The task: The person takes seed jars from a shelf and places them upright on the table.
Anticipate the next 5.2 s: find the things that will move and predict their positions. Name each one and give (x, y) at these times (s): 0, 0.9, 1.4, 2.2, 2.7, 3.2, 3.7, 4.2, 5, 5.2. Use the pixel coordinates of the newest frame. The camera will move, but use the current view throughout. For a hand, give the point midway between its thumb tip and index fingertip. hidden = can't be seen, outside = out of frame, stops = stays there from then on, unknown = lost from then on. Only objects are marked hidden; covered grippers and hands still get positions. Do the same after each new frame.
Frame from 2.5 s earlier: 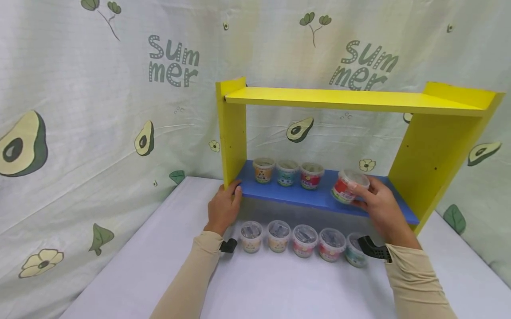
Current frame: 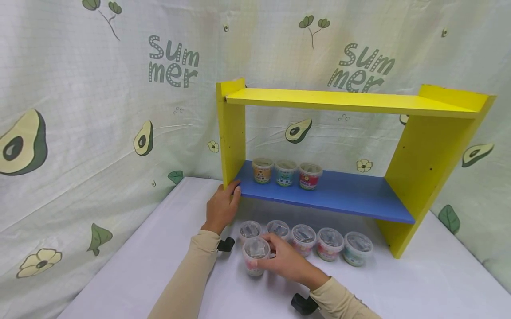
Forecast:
seed jar with red label: (256, 255) (249, 259) stops
right hand: (255, 253) (250, 261) (248, 261) (265, 241) (279, 227) (302, 201) (320, 186) (325, 181) (326, 172) (323, 170)

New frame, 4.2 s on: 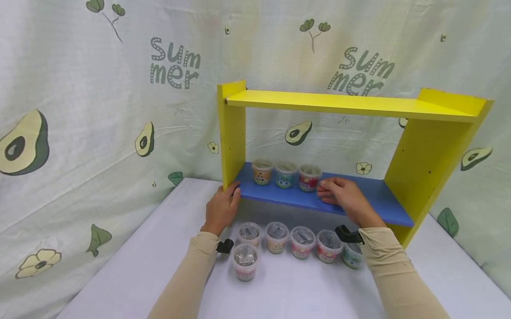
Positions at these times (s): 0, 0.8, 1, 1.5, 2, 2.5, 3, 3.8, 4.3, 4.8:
seed jar with red label: (309, 178) (309, 178) (309, 178) (309, 178) (309, 178) (311, 178) (318, 176) (325, 176) (327, 182) (325, 188)
right hand: (325, 183) (326, 174) (322, 172) (315, 168) (311, 172) (314, 173) (322, 170) (330, 169) (335, 174) (331, 182)

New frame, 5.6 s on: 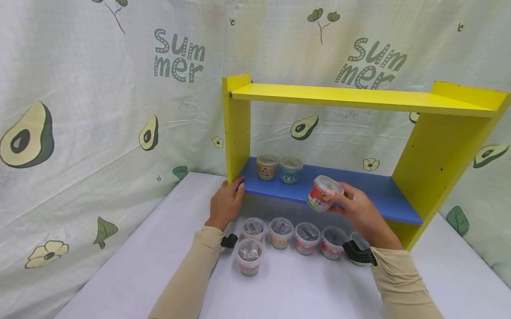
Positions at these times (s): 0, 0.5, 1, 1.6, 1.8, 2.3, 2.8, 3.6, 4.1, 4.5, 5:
seed jar with red label: (324, 194) (310, 210) (296, 228) (286, 246) (284, 253) (283, 258) (281, 258) (279, 256) stops
right hand: (328, 191) (313, 207) (299, 224) (288, 244) (285, 253) (284, 259) (283, 259) (283, 256) (282, 254) (292, 249) (304, 231)

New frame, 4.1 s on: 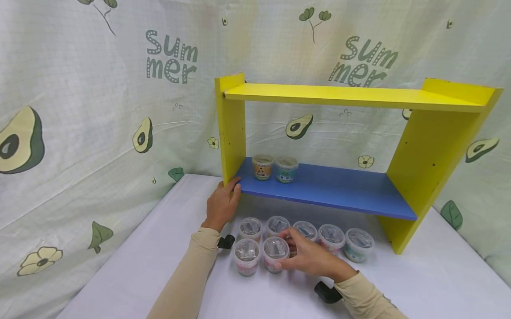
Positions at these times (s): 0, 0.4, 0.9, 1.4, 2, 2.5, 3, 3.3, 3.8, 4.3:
right hand: (279, 253) (289, 248) (300, 230) (311, 199) (312, 181) (307, 170) (302, 165) (298, 160) (294, 159) (293, 162)

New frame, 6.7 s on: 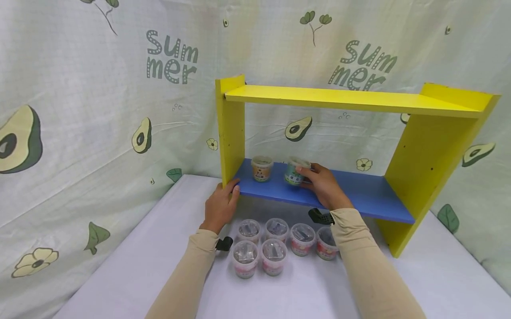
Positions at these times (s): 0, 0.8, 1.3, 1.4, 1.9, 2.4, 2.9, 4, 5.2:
seed jar with teal label: (296, 172) (303, 178) (311, 187) (312, 189) (315, 200) (314, 220) (311, 237) (308, 261) (305, 263)
right hand: (305, 165) (308, 172) (318, 183) (319, 185) (321, 197) (321, 215) (318, 232) (314, 259) (312, 265)

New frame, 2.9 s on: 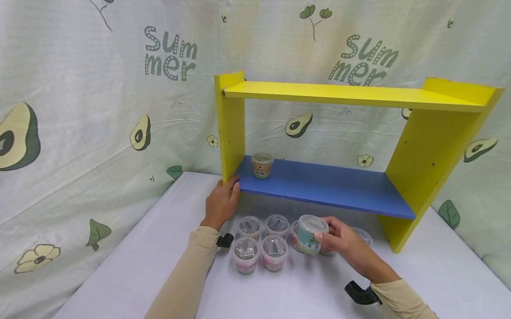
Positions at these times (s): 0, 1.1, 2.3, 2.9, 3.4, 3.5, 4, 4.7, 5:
seed jar with teal label: (311, 234) (309, 258) (305, 259) stops
right hand: (318, 229) (315, 256) (312, 261) (311, 262) (312, 262) (314, 260) (324, 246) (318, 228) (317, 215)

